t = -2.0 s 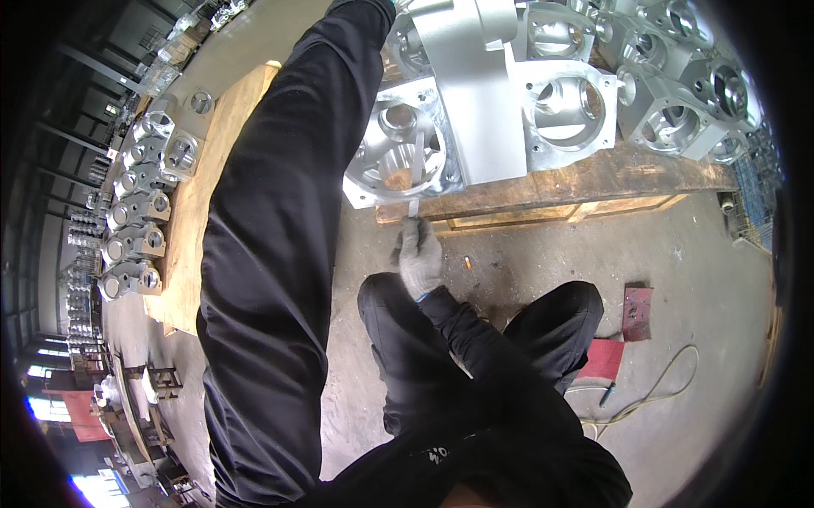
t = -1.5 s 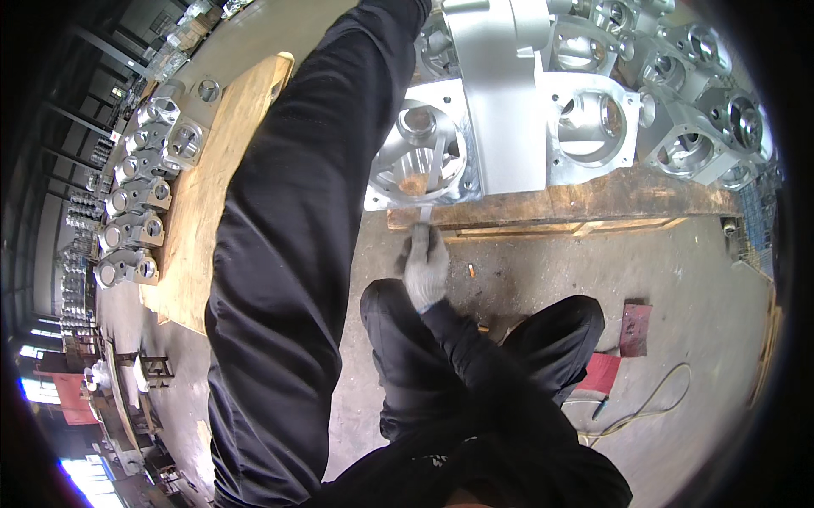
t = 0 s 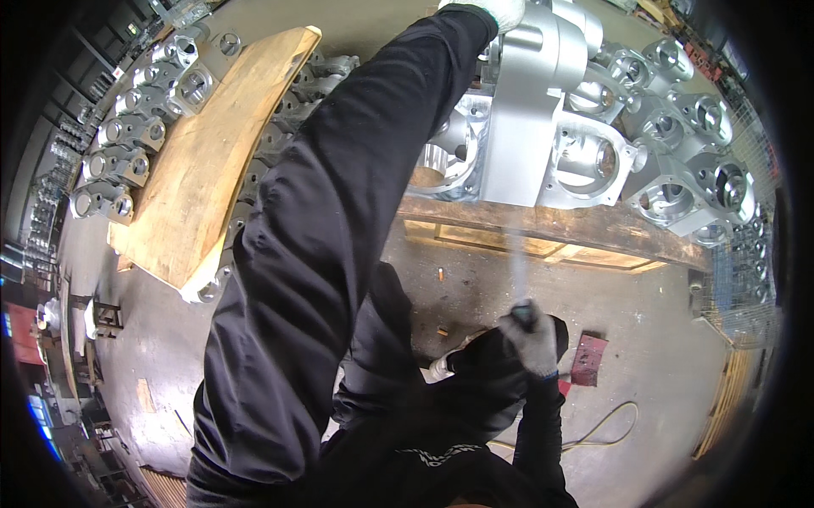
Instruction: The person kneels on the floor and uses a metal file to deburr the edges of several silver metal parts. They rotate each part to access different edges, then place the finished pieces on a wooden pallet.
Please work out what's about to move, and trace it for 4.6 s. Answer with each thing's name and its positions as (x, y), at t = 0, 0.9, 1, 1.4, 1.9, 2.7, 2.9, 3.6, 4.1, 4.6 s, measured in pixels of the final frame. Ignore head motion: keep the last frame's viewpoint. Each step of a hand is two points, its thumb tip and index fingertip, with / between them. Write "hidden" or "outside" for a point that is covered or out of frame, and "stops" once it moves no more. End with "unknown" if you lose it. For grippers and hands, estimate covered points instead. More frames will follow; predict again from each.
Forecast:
silver metal housing with two round bores: (521, 133) (518, 171) (510, 167) (504, 168) (498, 215) (520, 161) (517, 157) (517, 158) (513, 158) (507, 159)
metal file with green-black handle: (519, 277) (645, 226) (642, 232) (638, 232) (643, 258) (644, 197) (641, 185) (653, 226) (629, 238) (623, 224)
left hand: (512, 3)/(506, 7) (509, 73)/(505, 67) (455, 81)/(452, 72) (353, 127)/(374, 126) (331, 176)/(351, 171) (372, 101)/(359, 133) (388, 92)/(361, 111) (451, 185)/(429, 165) (425, 167)/(418, 154) (419, 172)/(409, 162)
right hand: (503, 315)/(510, 314) (622, 220)/(619, 220) (621, 229)/(618, 229) (614, 234)/(609, 230) (621, 258)/(612, 255) (629, 193)/(633, 202) (621, 180)/(624, 194) (648, 247)/(646, 231) (641, 269)/(643, 246) (630, 265)/(630, 242)

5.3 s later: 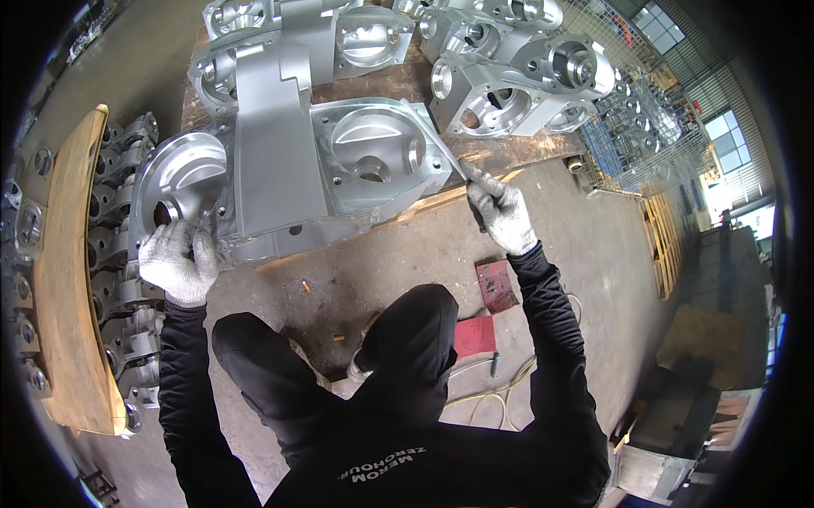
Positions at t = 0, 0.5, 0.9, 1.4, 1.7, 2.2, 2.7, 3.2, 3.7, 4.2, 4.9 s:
silver metal housing with two round bores: (276, 163) (277, 163) (279, 162) (279, 162) (274, 165) (272, 165) (266, 164) (252, 177) (248, 186) (249, 179) (248, 175)
metal file with green-black handle: (454, 161) (447, 147) (436, 115) (425, 108) (405, 108) (383, 101) (348, 110) (263, 120) (223, 117) (185, 129) (159, 150)
left hand: (200, 229)/(189, 230) (198, 231)/(188, 219) (204, 232)/(192, 220) (227, 234)/(201, 218) (245, 235)/(206, 222) (250, 235)/(211, 226) (253, 232)/(213, 233) (256, 234)/(215, 226) (258, 235)/(214, 225) (263, 233)/(224, 205) (265, 235)/(228, 204)
right hand: (479, 203)/(468, 177) (466, 186)/(458, 163) (455, 143)/(448, 123) (442, 117)/(451, 119) (415, 107)/(432, 125) (404, 118)/(409, 114) (374, 135)/(394, 136) (283, 139)/(292, 130) (230, 126)/(235, 116) (185, 144)/(189, 130) (175, 150)/(174, 142)

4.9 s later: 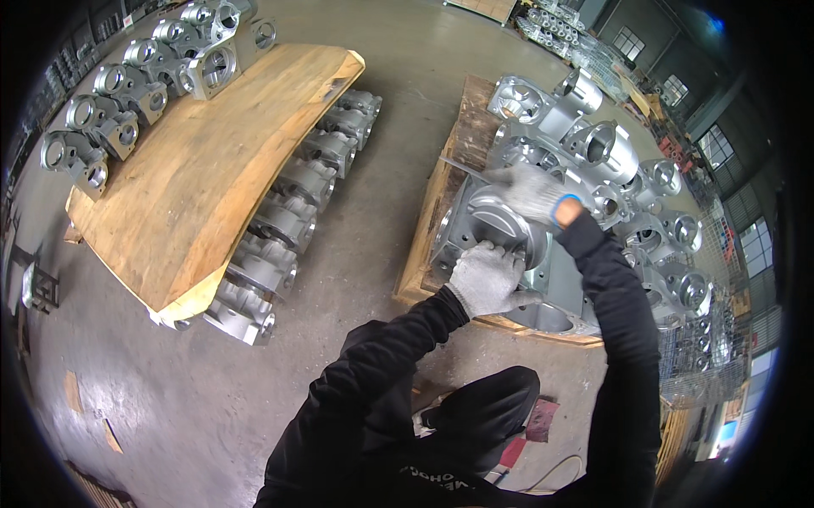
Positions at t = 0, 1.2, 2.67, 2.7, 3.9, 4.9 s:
silver metal housing with two round bores: (549, 260) (535, 289) (541, 286) (540, 287) (557, 256) (556, 256)
metal file with green-black handle: (478, 174) (476, 240) (466, 213) (469, 214) (440, 261) (427, 282)
left hand: (534, 302)/(512, 262) (535, 294)/(513, 267) (536, 259)/(531, 224) (535, 259)/(532, 225) (479, 227)/(481, 209) (476, 221)/(476, 204)
right hand: (502, 193)/(488, 179) (521, 256)/(497, 240) (500, 237)/(489, 218) (500, 235)/(491, 218) (447, 261)/(439, 262) (434, 304)/(417, 297)

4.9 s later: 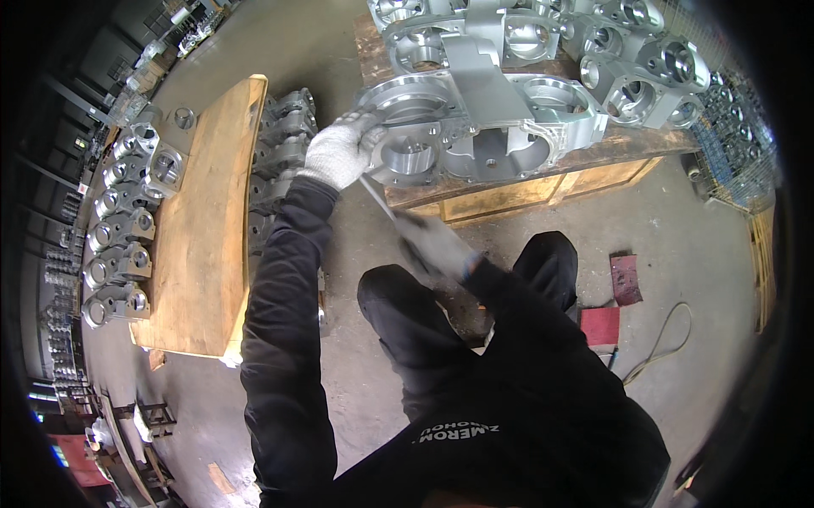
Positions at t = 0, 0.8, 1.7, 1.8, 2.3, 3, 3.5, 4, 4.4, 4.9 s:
metal file with green-black handle: (384, 206) (451, 218) (459, 219) (464, 224) (455, 171) (517, 202) (524, 185) (517, 176) (519, 200) (522, 207)
left hand: (379, 131)/(377, 117) (395, 129)/(391, 120) (396, 124)/(394, 115) (394, 124)/(393, 117) (396, 127)/(391, 118) (396, 131)/(391, 121) (405, 130)/(395, 121) (423, 189)/(376, 90) (615, 389)/(731, 349) (622, 329)/(713, 264)
right hand: (398, 220)/(389, 223) (465, 255)/(462, 224) (480, 255)/(473, 225) (487, 263)/(478, 234) (470, 219)/(469, 186) (545, 234)/(532, 210) (547, 215)/(540, 200) (537, 209)/(534, 197) (533, 222)/(530, 213) (534, 226)/(530, 221)

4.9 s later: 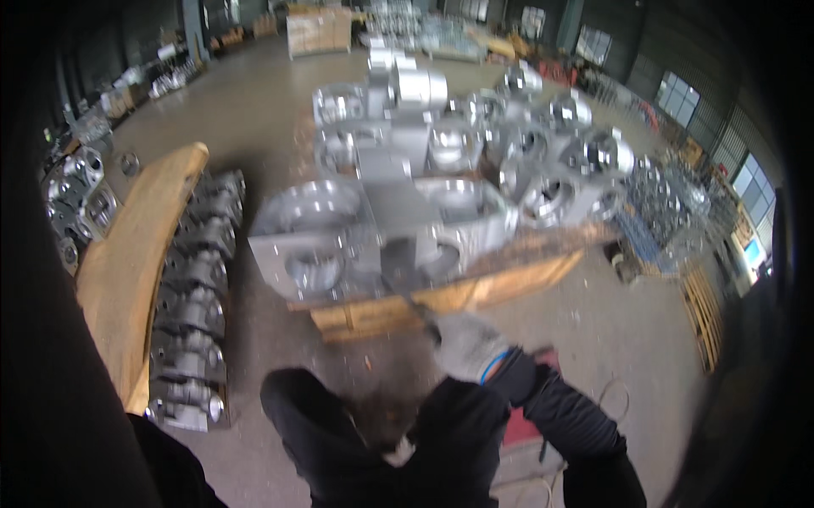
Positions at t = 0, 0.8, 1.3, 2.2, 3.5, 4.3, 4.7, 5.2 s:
silver metal housing with two round bores: (392, 218) (392, 212) (396, 221) (396, 219) (409, 209) (385, 213) (387, 225) (393, 258)
metal file with green-black handle: (422, 315) (518, 219) (469, 222) (500, 225) (383, 162) (374, 229) (406, 208) (441, 162)
left hand: (512, 434)/(620, 346) (345, 232)/(333, 226) (346, 260)/(326, 263) (333, 266)/(313, 265) (422, 91)/(422, 99) (464, 213)/(454, 214) (480, 230)/(475, 229) (459, 233)/(458, 233)
right hand: (435, 334)/(432, 328) (540, 242)/(529, 226) (490, 241)/(490, 238) (509, 244)/(510, 241) (485, 163)/(490, 162) (492, 204)/(488, 202) (495, 205)/(489, 202) (498, 209)/(496, 208)

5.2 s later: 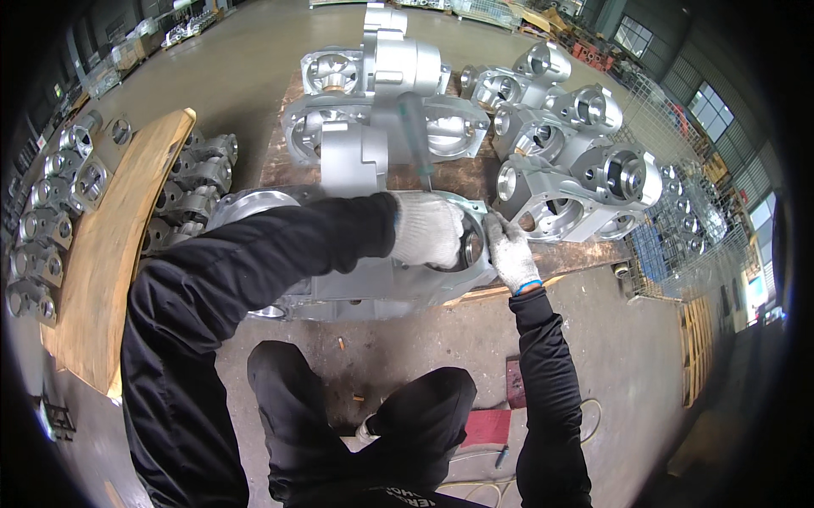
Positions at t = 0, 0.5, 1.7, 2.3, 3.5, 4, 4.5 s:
silver metal housing with two round bores: (356, 267) (353, 262) (377, 262) (348, 230) (346, 232) (355, 225) (347, 234)
metal file with green-black handle: (422, 163) (449, 172) (482, 125) (509, 216) (556, 236) (522, 423) (412, 361)
left hand: (431, 251)/(432, 250) (413, 242)/(414, 245) (478, 91)/(484, 75) (287, 244)/(267, 254) (289, 250)/(270, 257) (304, 211)/(289, 211) (277, 219)/(271, 214)
right hand: (489, 221)/(490, 215) (490, 219)/(488, 211) (479, 164)/(488, 129) (454, 202)/(456, 205) (477, 214)/(493, 218) (501, 422)/(500, 423) (417, 397)/(432, 364)

